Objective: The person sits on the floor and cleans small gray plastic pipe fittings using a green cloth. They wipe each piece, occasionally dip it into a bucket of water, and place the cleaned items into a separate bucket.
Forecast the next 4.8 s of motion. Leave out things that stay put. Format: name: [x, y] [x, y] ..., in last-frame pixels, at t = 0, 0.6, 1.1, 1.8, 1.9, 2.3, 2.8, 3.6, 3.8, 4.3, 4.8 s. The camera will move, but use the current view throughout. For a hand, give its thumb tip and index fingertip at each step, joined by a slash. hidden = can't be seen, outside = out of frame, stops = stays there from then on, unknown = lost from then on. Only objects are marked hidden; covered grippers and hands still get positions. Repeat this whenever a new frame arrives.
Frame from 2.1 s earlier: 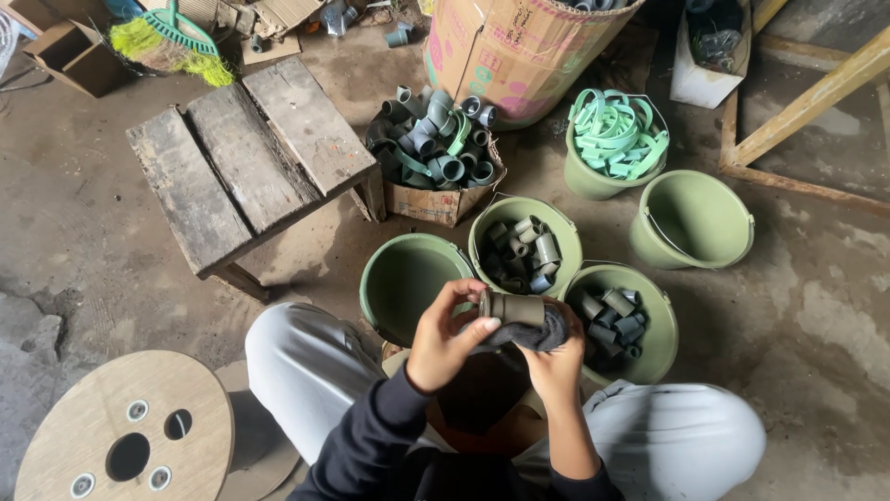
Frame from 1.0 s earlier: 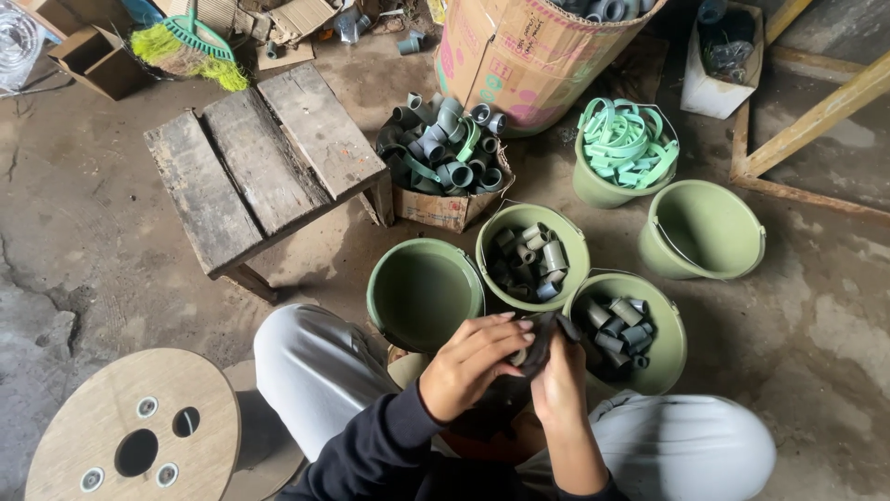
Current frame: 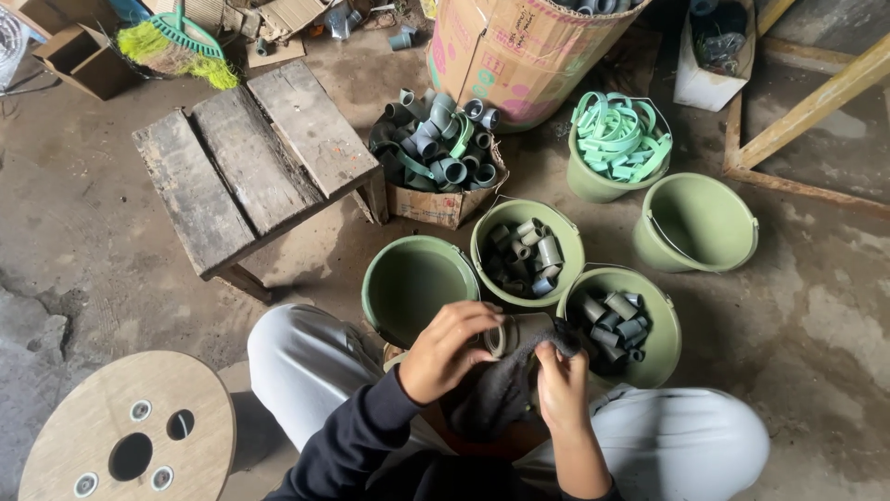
large gray-brown pipe fitting: [517, 334] [526, 334] [498, 337] [490, 330] [484, 331] [504, 347] [530, 315] [522, 322] [514, 321] [502, 320] [501, 323]
gray and green cloth: [512, 373] [537, 348] [541, 368] [534, 365] [519, 357] [530, 352] [557, 344] [530, 350] [522, 348] [506, 330] [499, 361]
left hand: [493, 357]/[499, 322] [504, 358]/[505, 315] [494, 362]/[503, 310] [506, 341]/[502, 315] [507, 334]/[495, 316] [501, 318]/[508, 332] [497, 361]/[502, 329] [480, 326]/[482, 321] [480, 338]/[483, 313] [476, 332]/[471, 333] [476, 311]/[490, 306]
right hand: [541, 341]/[544, 360] [521, 347]/[524, 338] [549, 346]/[536, 343] [558, 352]/[555, 334] [507, 353]/[524, 341] [513, 347]/[521, 338] [539, 339]/[560, 324] [520, 335]/[544, 332] [511, 334]/[536, 337] [514, 344]/[519, 342] [530, 338]/[526, 337]

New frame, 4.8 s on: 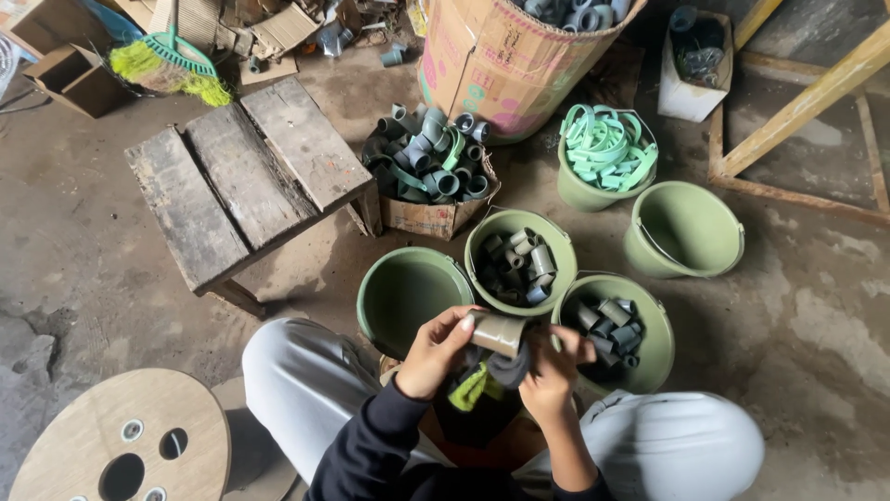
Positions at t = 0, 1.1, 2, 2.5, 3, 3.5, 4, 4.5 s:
large gray-brown pipe fitting: [496, 333] [498, 333] [502, 326] [498, 307] [489, 306] [511, 310] [448, 320] [447, 312]
gray and green cloth: [495, 370] [497, 326] [513, 328] [500, 356] [500, 344] [502, 334] [480, 316] [475, 316]
left hand: [471, 322]/[485, 316] [482, 354]/[475, 324] [480, 357]/[476, 316] [484, 334]/[474, 325] [469, 337]/[463, 314] [486, 337]/[475, 312] [407, 312]/[445, 280] [436, 322]/[444, 289]
right hand: [525, 347]/[521, 346] [514, 344]/[524, 354] [542, 332]/[530, 320] [502, 362]/[503, 344] [488, 349]/[489, 347] [517, 329]/[521, 303] [477, 345]/[467, 351] [476, 338]/[459, 322]

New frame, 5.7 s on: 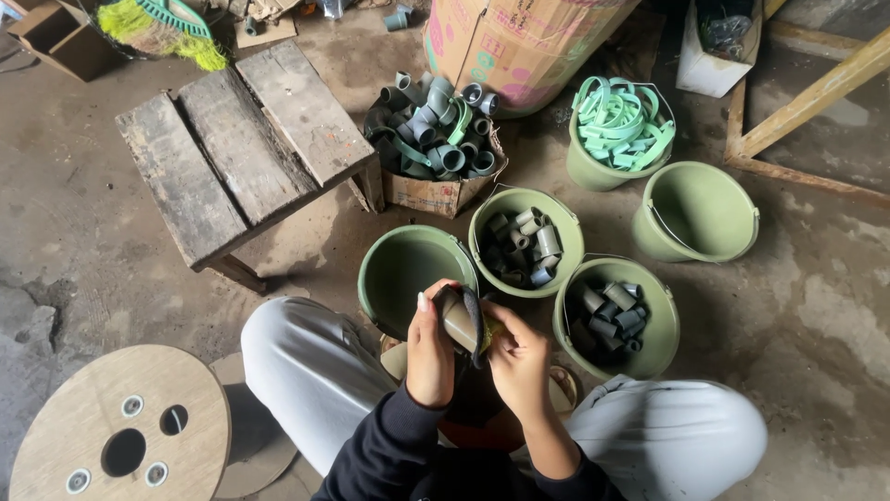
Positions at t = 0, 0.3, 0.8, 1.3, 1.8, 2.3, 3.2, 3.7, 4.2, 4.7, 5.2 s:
large gray-brown pipe fitting: [458, 319] [472, 322] [462, 315] [483, 318] [499, 301] [579, 289] [615, 323] [631, 338] stops
gray and green cloth: [480, 328] [480, 352] [476, 329] [486, 331] [497, 328] [521, 315] [561, 303] [571, 301] [561, 303] stops
small gray pipe fitting: hidden hidden hidden hidden hidden hidden hidden hidden hidden [504, 223] [407, 267]
left hand: [420, 299]/[456, 286] [439, 330]/[458, 291] [450, 295]/[464, 291] [448, 311]/[455, 282] [445, 297]/[478, 275] [515, 318]/[515, 292] [556, 296]/[557, 265] [512, 255]/[514, 245] [503, 249]/[509, 233] [502, 225]/[497, 216] [400, 269]/[401, 265]
right hand: [489, 332]/[479, 302] [486, 320]/[468, 309] [490, 338]/[471, 340] [494, 329]/[501, 298] [515, 306]/[521, 303] [583, 278]/[577, 271] [587, 315]/[588, 316] [565, 282]/[584, 264] [516, 247]/[520, 233] [506, 240]/[502, 231] [430, 282]/[428, 280]

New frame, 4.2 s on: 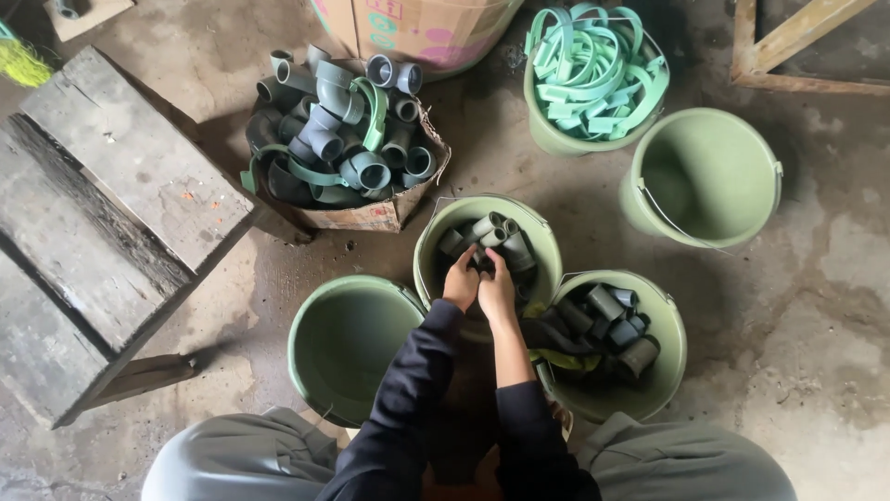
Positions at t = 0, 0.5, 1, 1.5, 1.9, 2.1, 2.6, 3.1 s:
small gray pipe fitting: hidden [460, 271] [354, 330] [363, 331] [362, 320] [362, 326] [379, 318] [384, 325]
left hand: [472, 268]/[475, 243] [458, 272]/[451, 257] [345, 337]/[348, 327] [360, 326]/[364, 317] [351, 326]/[350, 322] [357, 319]/[356, 326] [371, 315]/[373, 322] [376, 317]/[379, 328]
right hand: [485, 271]/[489, 248] [467, 297]/[459, 287] [392, 320]/[390, 315] [356, 323]/[354, 324] [391, 316]/[386, 318] [363, 316]/[354, 316] [377, 329]/[385, 319] [381, 326]/[385, 324]

